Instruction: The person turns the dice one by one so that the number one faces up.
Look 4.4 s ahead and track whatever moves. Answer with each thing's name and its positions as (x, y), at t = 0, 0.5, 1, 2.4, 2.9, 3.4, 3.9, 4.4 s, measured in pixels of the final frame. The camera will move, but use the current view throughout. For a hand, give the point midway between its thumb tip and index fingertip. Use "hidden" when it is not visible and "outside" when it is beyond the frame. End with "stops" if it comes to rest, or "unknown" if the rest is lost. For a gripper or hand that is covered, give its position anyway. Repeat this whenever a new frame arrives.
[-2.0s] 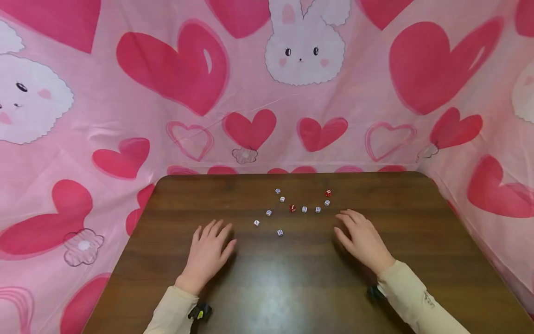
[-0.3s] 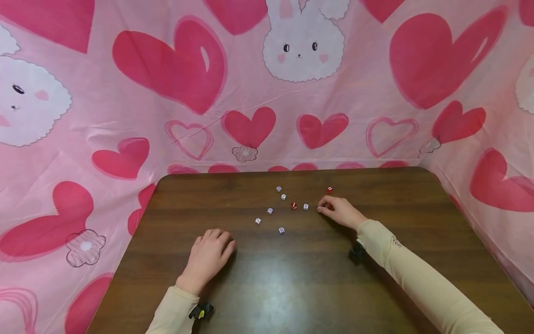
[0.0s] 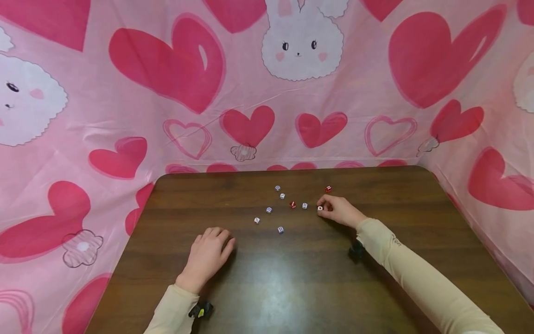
small white die: (320, 208) (322, 214) (328, 238) (333, 254) stops
left hand: (231, 242) (232, 241) (235, 242) (257, 220) (257, 223) stops
right hand: (319, 212) (323, 217) (329, 244) (331, 259) (331, 260) unknown

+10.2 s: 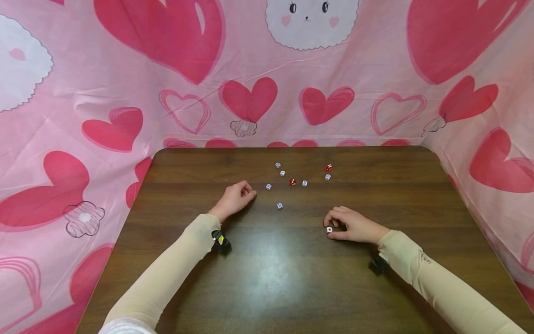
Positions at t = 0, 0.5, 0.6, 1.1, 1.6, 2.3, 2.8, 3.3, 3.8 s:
small white die: hidden hidden (251, 194) (251, 194) (251, 195) (251, 194) (251, 196) (254, 208) (268, 225)
left hand: (253, 196) (253, 196) (253, 197) (253, 198) (253, 197) (253, 197) (251, 200) (254, 213) (267, 230)

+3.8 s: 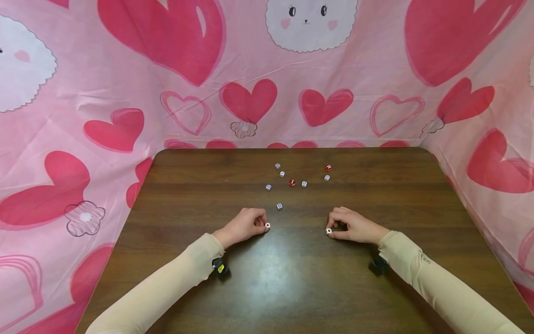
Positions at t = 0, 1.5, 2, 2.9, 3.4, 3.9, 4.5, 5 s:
small white die: (268, 225) (301, 232) stops
small white die: (326, 177) (326, 177) (326, 177) (327, 179) (327, 180) (328, 179) (329, 186) (332, 209)
left hand: (267, 230) (302, 237) stops
right hand: (330, 236) (326, 238) (322, 237) (329, 178) (327, 180) (328, 180) (330, 190) (334, 214)

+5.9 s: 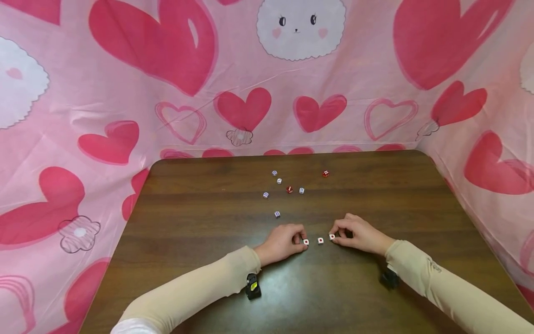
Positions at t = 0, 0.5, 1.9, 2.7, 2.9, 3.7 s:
left hand: (307, 247) (306, 245) (279, 217) (278, 216) (278, 214) (276, 221)

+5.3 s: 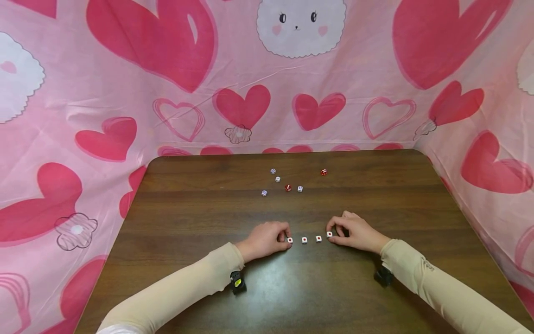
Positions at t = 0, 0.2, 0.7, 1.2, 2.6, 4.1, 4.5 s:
left hand: (290, 245) (291, 245) (284, 229) (265, 203) (264, 195) stops

